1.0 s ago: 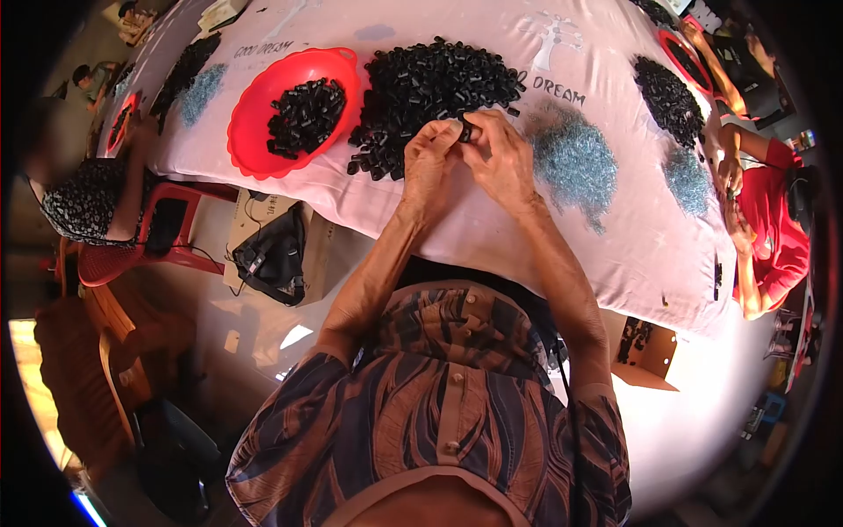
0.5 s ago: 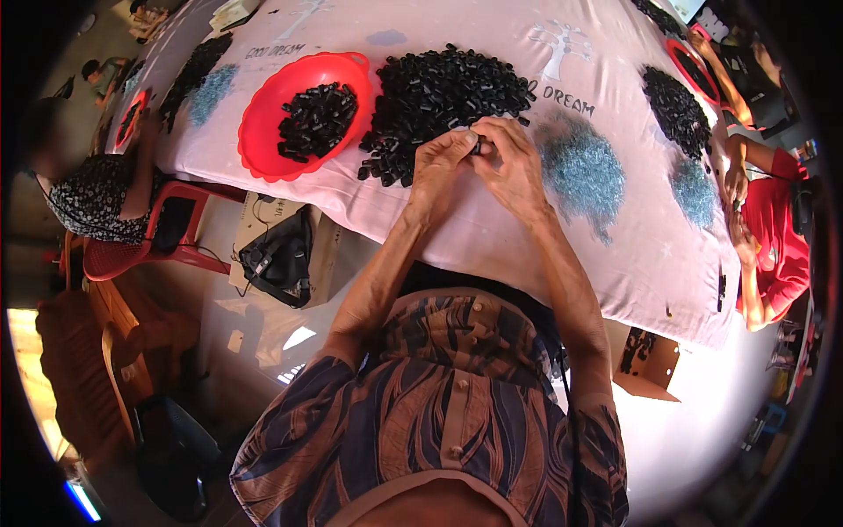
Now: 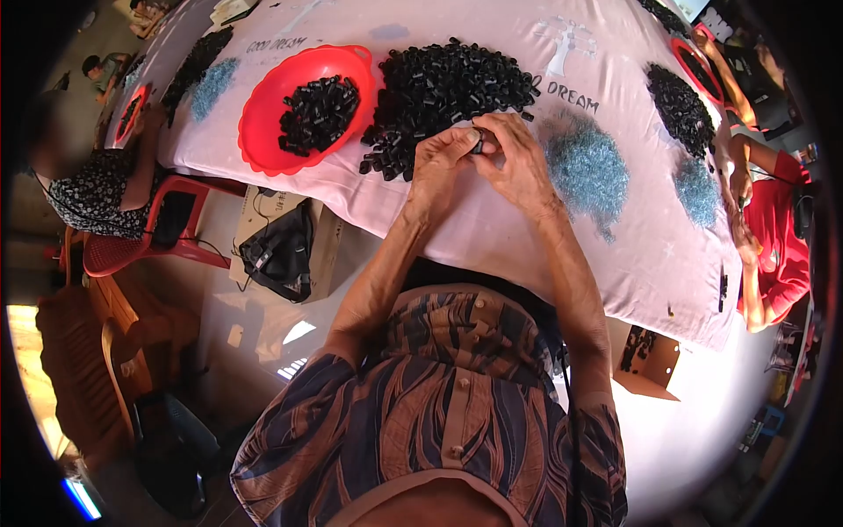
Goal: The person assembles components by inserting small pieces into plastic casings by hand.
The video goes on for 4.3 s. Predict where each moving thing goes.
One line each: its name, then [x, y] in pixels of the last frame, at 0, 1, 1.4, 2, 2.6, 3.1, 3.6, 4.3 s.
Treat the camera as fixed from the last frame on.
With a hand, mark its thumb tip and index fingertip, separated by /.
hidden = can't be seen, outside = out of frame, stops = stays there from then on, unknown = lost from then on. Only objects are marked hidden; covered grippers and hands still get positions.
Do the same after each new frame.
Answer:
left hand: [472, 134]/[484, 140] [482, 144]/[496, 150] [485, 149]/[497, 154] [485, 154]/[497, 158] [482, 155]/[495, 160] [484, 156]/[494, 150] [484, 157]/[494, 149] [482, 157]/[491, 155]
right hand: [483, 152]/[482, 121] [489, 157]/[489, 129] [489, 156]/[494, 132] [487, 159]/[497, 145] stops

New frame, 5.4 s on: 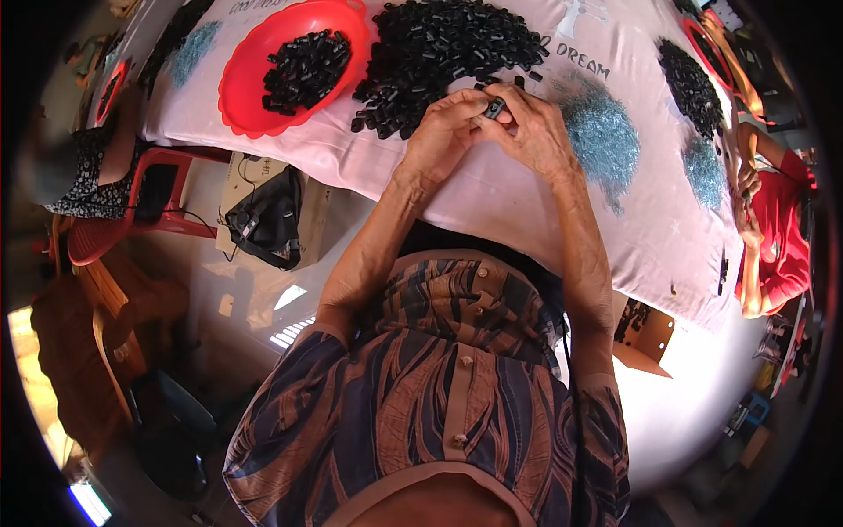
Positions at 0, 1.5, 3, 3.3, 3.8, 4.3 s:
left hand: [480, 101]/[490, 102] [488, 101]/[488, 114] [493, 109]/[496, 114] [493, 105]/[498, 107] [493, 106]/[498, 109] [496, 117]/[501, 105]

